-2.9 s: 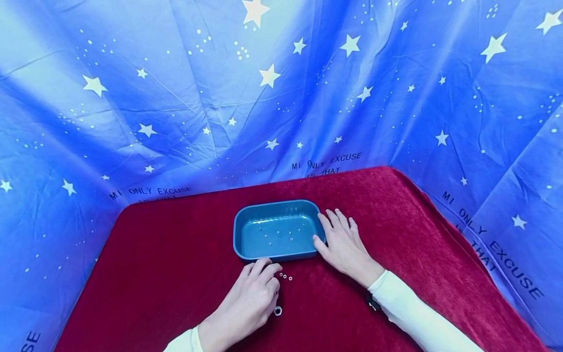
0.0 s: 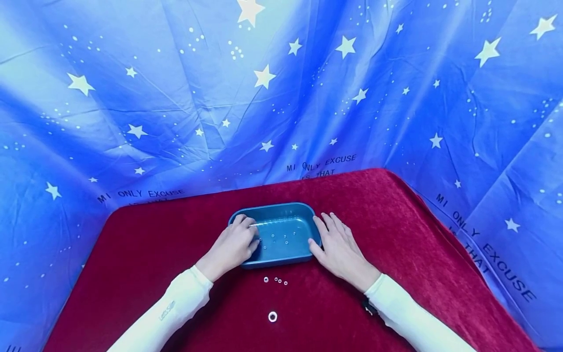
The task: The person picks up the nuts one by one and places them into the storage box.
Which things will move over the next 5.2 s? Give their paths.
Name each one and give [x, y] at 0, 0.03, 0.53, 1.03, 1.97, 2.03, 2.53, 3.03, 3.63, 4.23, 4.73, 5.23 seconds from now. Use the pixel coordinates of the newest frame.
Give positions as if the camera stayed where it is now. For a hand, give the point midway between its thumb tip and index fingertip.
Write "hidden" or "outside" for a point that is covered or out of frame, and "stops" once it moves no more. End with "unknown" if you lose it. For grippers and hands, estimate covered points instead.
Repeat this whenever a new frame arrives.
left hand: [265, 239] [265, 238] [257, 236] [251, 234] [242, 233] stops

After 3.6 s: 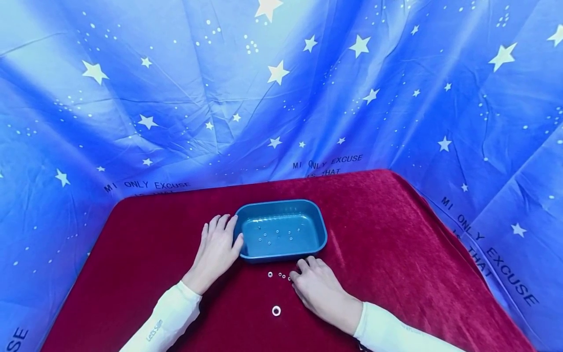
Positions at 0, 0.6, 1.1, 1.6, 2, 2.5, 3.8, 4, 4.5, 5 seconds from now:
right hand: [303, 281] [300, 283] [301, 289] [301, 273] [306, 256] [311, 244] [309, 233] [308, 232] [307, 238] [305, 237]

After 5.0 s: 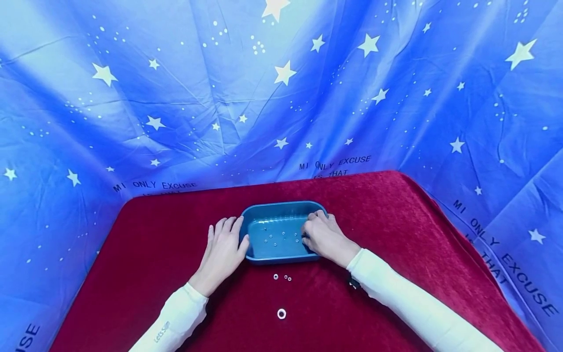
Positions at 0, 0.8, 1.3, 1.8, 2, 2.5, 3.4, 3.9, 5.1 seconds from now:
left hand: [252, 227] [252, 227] [252, 228] [258, 233] [262, 234] [277, 245] [297, 272] [303, 285] [292, 281]
right hand: [311, 239] [319, 224] [330, 223] [334, 225] stops

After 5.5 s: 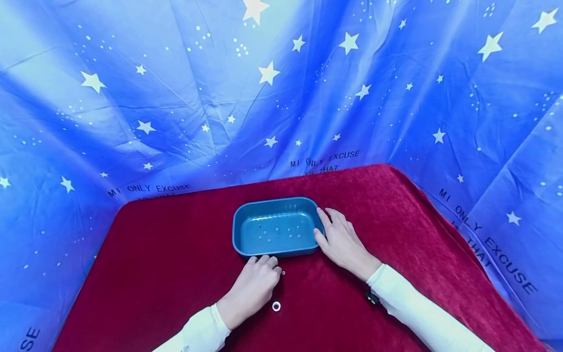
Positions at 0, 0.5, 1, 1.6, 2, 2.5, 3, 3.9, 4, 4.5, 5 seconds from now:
left hand: [283, 275] [285, 275] [284, 277] [290, 285] [298, 285] [293, 279] [284, 264] [273, 248] [272, 247] [268, 245] [268, 242]

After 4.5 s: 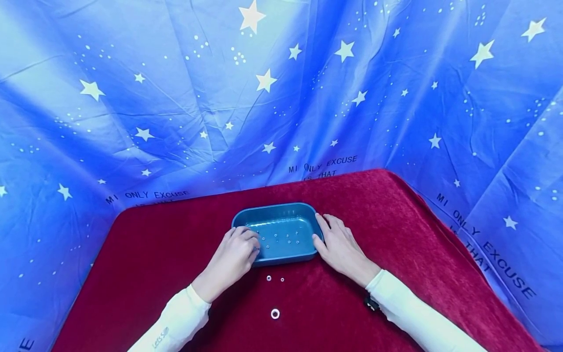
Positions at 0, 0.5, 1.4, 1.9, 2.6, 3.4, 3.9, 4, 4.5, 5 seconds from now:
left hand: [266, 251] [266, 248] [268, 246] [266, 247] [261, 234] [250, 234] [248, 234] [247, 235] [244, 234] [243, 231]

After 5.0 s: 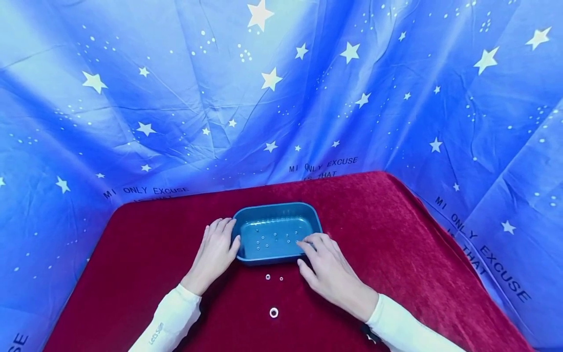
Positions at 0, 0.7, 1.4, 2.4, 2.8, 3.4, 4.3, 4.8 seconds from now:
right hand: [306, 254] [298, 273] [294, 281] [294, 283] [293, 285] [296, 287] [300, 283] [303, 273]

